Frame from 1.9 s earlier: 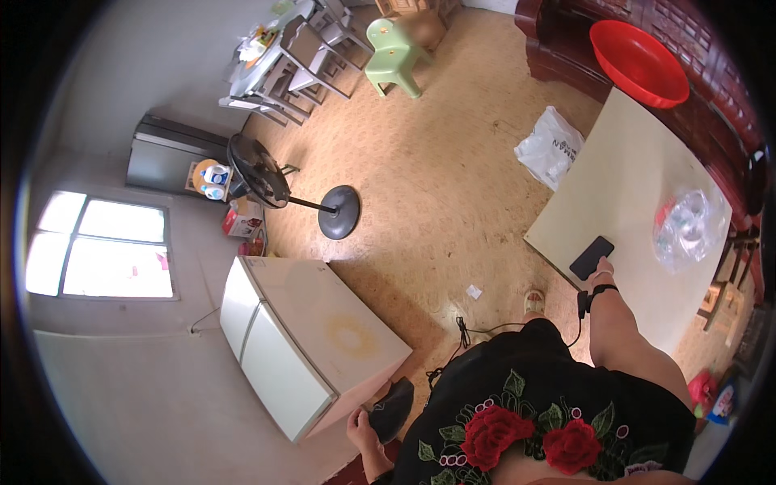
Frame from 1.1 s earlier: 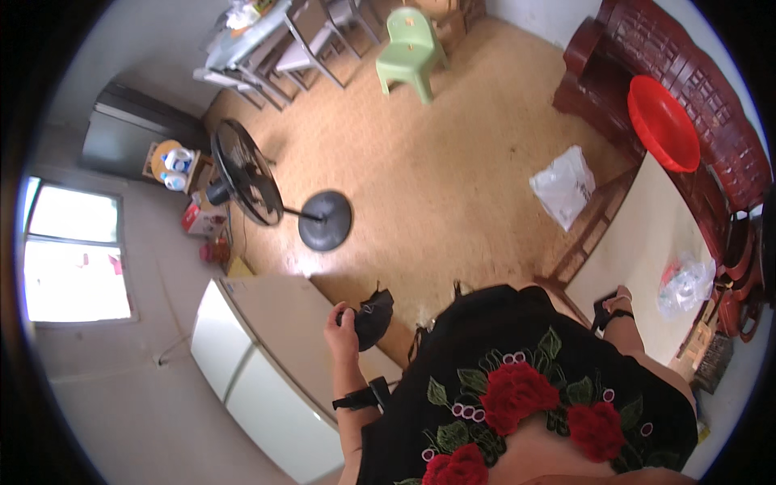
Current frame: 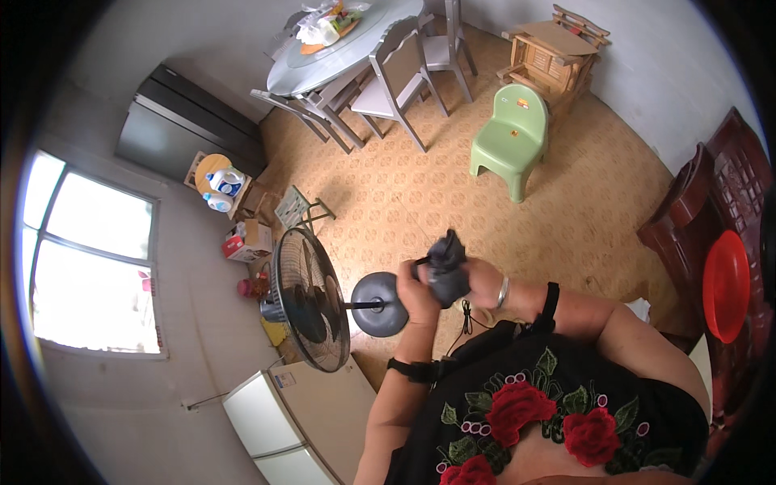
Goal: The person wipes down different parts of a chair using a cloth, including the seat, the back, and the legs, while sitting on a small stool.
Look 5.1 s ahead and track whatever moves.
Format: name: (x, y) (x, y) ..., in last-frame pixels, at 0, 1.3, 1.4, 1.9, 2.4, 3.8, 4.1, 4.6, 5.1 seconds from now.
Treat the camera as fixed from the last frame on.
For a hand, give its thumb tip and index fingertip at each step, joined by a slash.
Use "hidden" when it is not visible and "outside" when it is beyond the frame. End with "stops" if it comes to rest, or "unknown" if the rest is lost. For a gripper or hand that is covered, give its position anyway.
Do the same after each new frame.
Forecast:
dark gray cloth: (446, 268) (389, 101) (384, 99) (369, 87) (356, 89) (426, 52) (453, 38) (486, 16) (482, 44)
small green plastic chair: (509, 141) (509, 141) (509, 141) (509, 141) (509, 141) (528, 136) (527, 155) (531, 158) (536, 154)
left hand: (422, 261)/(421, 265) (402, 113)/(396, 113) (394, 108)/(392, 111) (362, 89)/(369, 88) (347, 88)/(356, 90) (416, 51)/(423, 53) (443, 36)/(449, 40) (483, 14)/(488, 16) (482, 39)/(484, 44)
right hand: (452, 277)/(441, 275) (391, 99)/(388, 110) (383, 99)/(382, 110) (402, 66)/(400, 73) (448, 67)/(446, 73) (530, 90)/(530, 95) (548, 114)/(547, 118) (556, 127)/(558, 134) (545, 125)/(552, 124)

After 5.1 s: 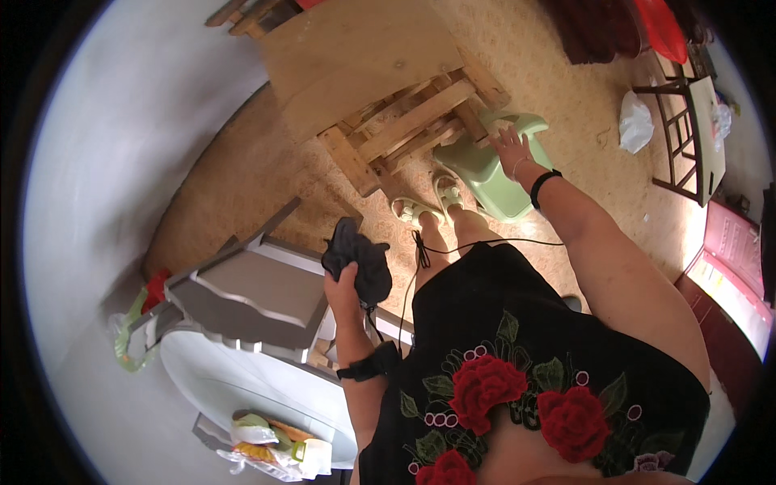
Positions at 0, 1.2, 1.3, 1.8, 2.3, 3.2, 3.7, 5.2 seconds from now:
dark gray cloth: (360, 261) (341, 229) (347, 226) (351, 232) (468, 201) (527, 149) (519, 122) (532, 86)
small green plastic chair: (500, 167) (533, 206) (534, 202) (503, 222) stops
stack of small wooden chairs: (376, 79) (376, 79) (376, 79) (376, 79) (376, 79) (354, 76) (362, 74) (375, 65)
left hand: (352, 263)/(344, 248) (330, 229)/(323, 222) (336, 225)/(331, 217) (338, 232)/(338, 229) (459, 206)/(451, 203) (527, 150)/(502, 169) (497, 138)/(490, 158) (512, 99)/(512, 108)
right hand: (503, 158)/(494, 142) (553, 219)/(548, 202) (551, 212)/(548, 196) (519, 109)/(515, 107) (512, 14)/(508, 12) outside outside outside

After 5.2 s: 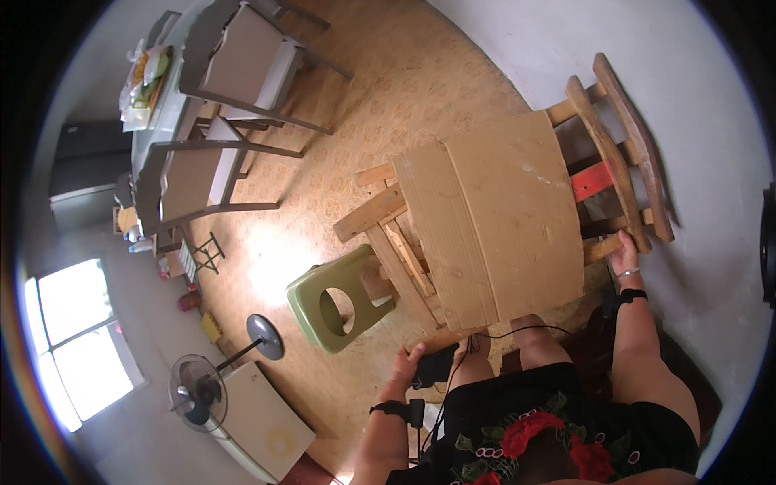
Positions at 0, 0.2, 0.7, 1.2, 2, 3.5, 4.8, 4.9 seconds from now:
dark gray cloth: (434, 366) (452, 369) (432, 358) (413, 348) (397, 401) (334, 459) (178, 367) (180, 357)
small green plastic chair: (339, 299) (339, 299) (339, 299) (339, 299) (339, 299) (348, 297) (310, 285) (310, 285)
stack of small wooden chairs: (491, 222) (498, 228) (497, 216) (490, 208) (466, 224) stops
left hand: (422, 345)/(420, 341) (442, 350)/(434, 347) (426, 341)/(420, 336) (410, 332)/(400, 330) (387, 399)/(392, 388) (323, 465)/(326, 461) (179, 371)/(172, 358) (173, 365)/(166, 349)
right hand: (621, 232)/(618, 224) (630, 227)/(626, 219) (630, 212)/(626, 211) (608, 218)/(611, 221) (537, 311)/(537, 321) (323, 318)/(327, 310) (201, 373)/(190, 343) (195, 368)/(183, 340)

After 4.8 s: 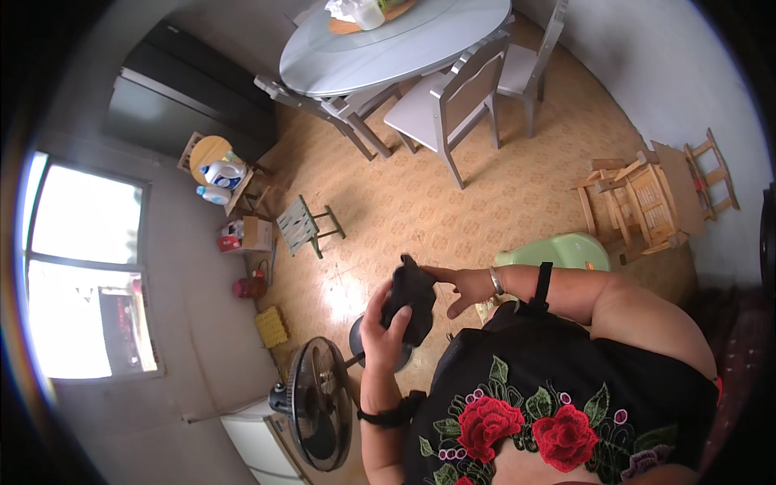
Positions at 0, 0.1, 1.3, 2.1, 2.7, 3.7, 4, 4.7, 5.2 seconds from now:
dark gray cloth: (411, 302) (417, 285) (459, 96) (531, 62) (515, 74) (445, 150) (411, 206) (433, 188) (431, 198)
gray dining chair: (446, 107) (446, 107) (446, 107) (469, 116) (451, 133) (410, 211) (395, 229) (402, 242) (407, 239)
left hand: (409, 312)/(395, 286) (413, 291)/(399, 258) (464, 128)/(446, 102) (470, 125)/(445, 107) (435, 157)/(437, 136) (386, 279)/(378, 266) (379, 299)/(355, 289) (356, 336)/(348, 331) (351, 357)/(341, 354)
right hand: (450, 320)/(421, 272) (444, 308)/(412, 263) (465, 117)/(464, 97) (540, 49)/(536, 50) (516, 59)/(501, 65) (447, 121)/(427, 138) (401, 186)/(404, 190) (431, 171)/(436, 179) (427, 199)/(432, 195)

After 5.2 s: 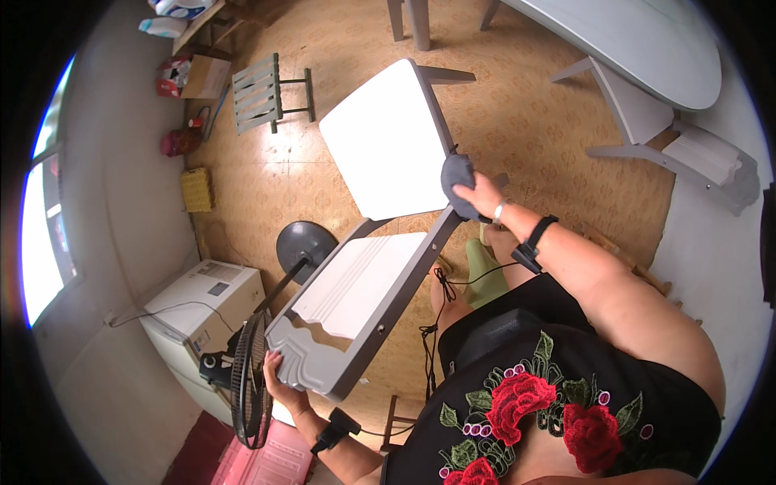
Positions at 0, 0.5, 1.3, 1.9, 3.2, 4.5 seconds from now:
dark gray cloth: (458, 184) (458, 162) (421, 60) (465, 149) (490, 162) (446, 197)
gray dining chair: (398, 218) (401, 207) (372, 218) (371, 237) (429, 197) (423, 187)
left hand: (289, 363)/(279, 360) (302, 380)/(290, 374) (306, 377)/(298, 376) (301, 372)/(290, 370) (324, 303)/(326, 299) (337, 296)/(336, 292)
right hand: (454, 187)/(461, 174) (447, 177)/(472, 145) (407, 72)/(399, 57) (454, 156)/(446, 137) (453, 138)/(463, 131) (418, 182)/(430, 162)

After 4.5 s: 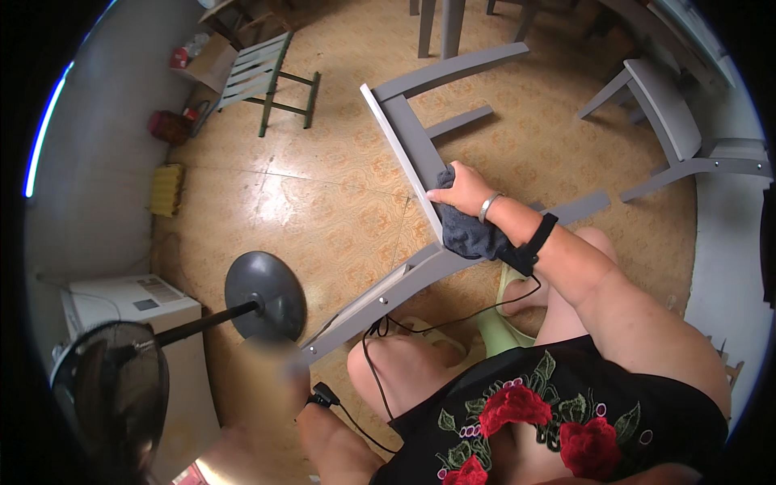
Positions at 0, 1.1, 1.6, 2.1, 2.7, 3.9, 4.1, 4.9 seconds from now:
dark gray cloth: (467, 226) (729, 253) (679, 303) (505, 297) (446, 204) (442, 187) (460, 236) (576, 191)
gray dining chair: (430, 218) (448, 249) (453, 244) (453, 244) (438, 226) (446, 227) stops
left hand: (288, 358)/(288, 353) (366, 364)/(366, 352) (430, 449)/(426, 431) (506, 319)/(494, 292) (455, 259)/(436, 217) (460, 260)/(439, 235) (453, 259)/(436, 236) (448, 257)/(439, 230)

